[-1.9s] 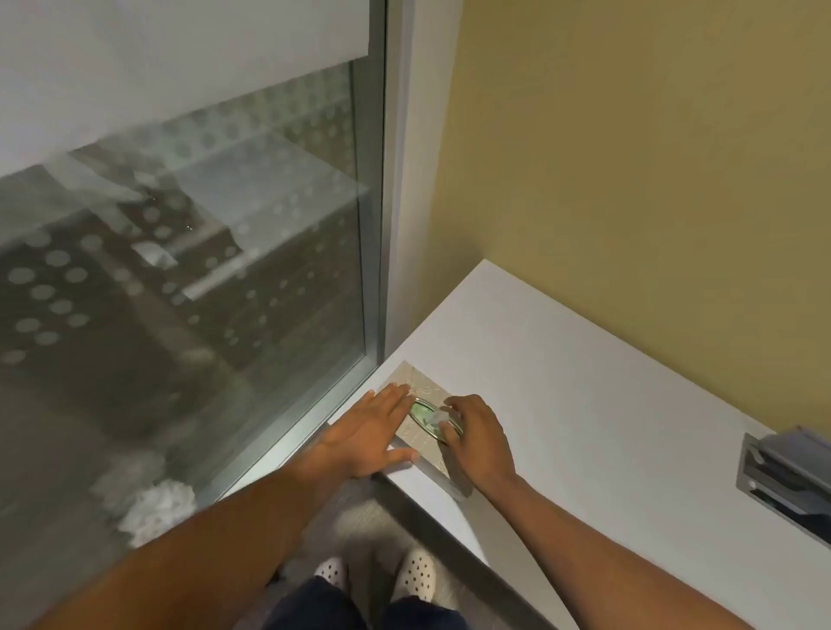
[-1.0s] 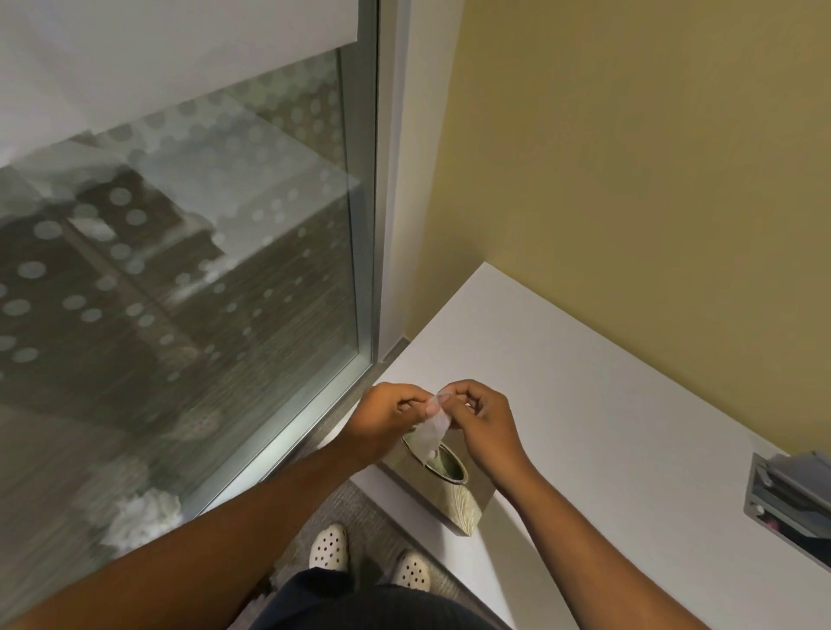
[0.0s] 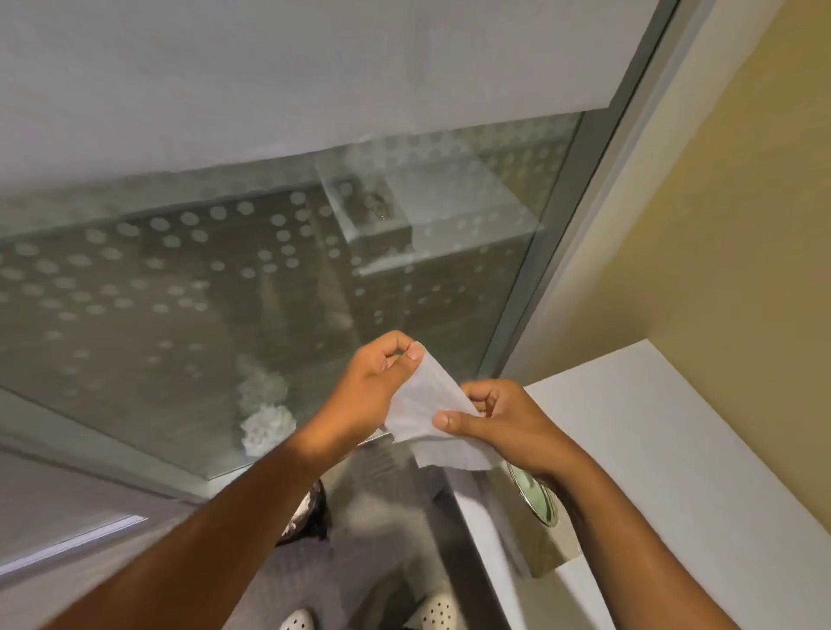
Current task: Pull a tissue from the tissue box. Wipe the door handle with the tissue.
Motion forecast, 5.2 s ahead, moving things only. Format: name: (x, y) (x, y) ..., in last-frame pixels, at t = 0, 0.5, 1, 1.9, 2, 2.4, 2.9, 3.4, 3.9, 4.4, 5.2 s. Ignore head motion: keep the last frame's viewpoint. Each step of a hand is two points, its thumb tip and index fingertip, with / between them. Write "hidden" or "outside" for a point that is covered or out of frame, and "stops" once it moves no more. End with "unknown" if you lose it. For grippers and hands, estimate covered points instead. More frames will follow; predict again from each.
white paper tissue: (431, 410) (152, 443) outside outside outside outside outside outside outside outside outside
left hand: (413, 349)/(413, 372) (60, 381)/(92, 405) outside outside outside outside outside outside outside outside outside
right hand: (434, 408)/(433, 407) (179, 449)/(208, 425) outside outside outside outside outside outside outside outside outside

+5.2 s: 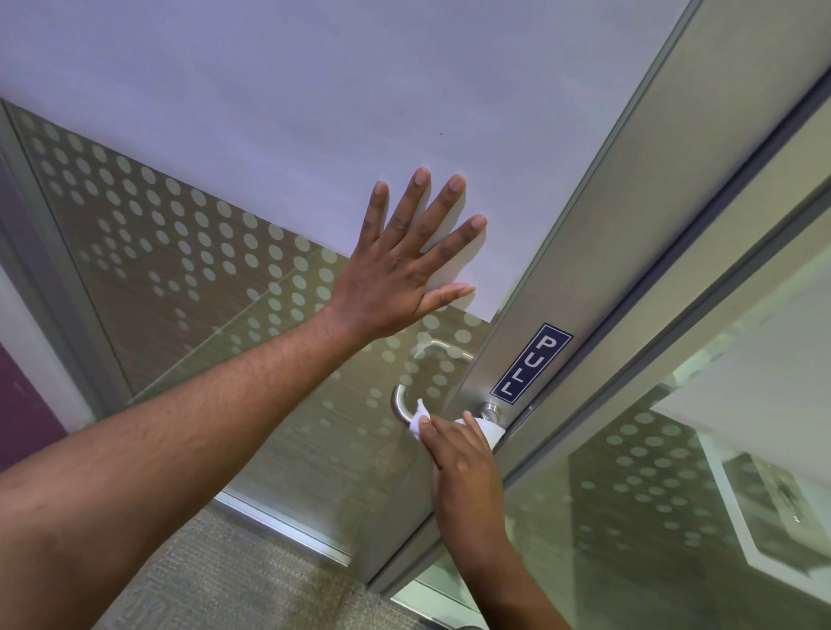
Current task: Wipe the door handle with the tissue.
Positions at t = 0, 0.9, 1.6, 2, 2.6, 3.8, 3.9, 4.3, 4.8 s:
white paper tissue: (457, 426) (469, 441) (452, 456) (401, 437) (394, 438) (445, 465) (424, 455) (394, 406) (395, 447)
right hand: (443, 450)/(424, 422) (486, 432)/(473, 430) (475, 457)/(469, 438) (408, 437)/(406, 414) (408, 442)/(405, 421) (446, 467)/(449, 444) (427, 462)/(427, 439) (390, 415)/(401, 388) (403, 456)/(395, 430)

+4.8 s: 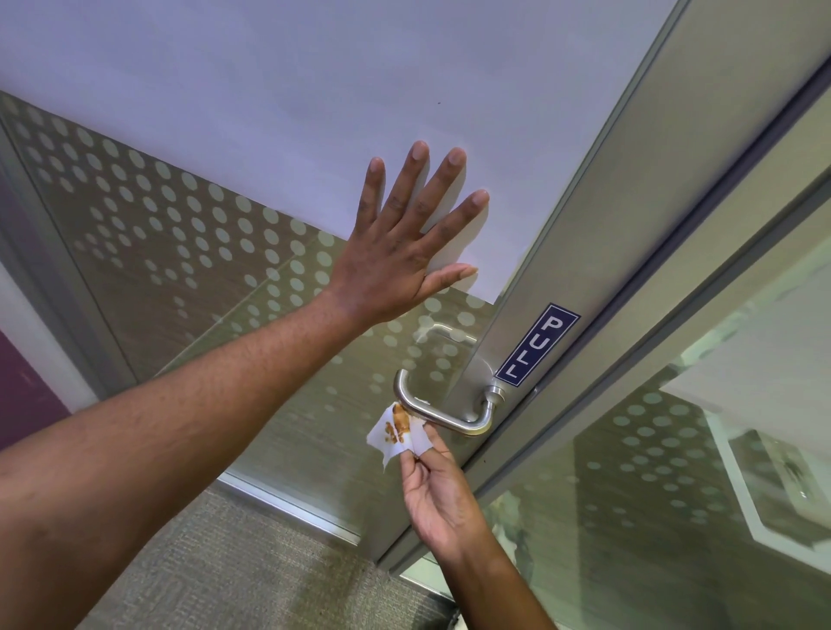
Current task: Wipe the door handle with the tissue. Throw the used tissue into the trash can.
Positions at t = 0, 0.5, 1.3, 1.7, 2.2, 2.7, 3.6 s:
white paper tissue: (399, 433) (476, 465) (748, 629) outside outside outside hidden
left hand: (469, 261)/(471, 186) (493, 318)/(494, 262) (717, 600)/(738, 599) outside outside outside outside
right hand: (407, 442)/(399, 416) (491, 467)/(482, 434) outside/(800, 617) outside outside outside outside

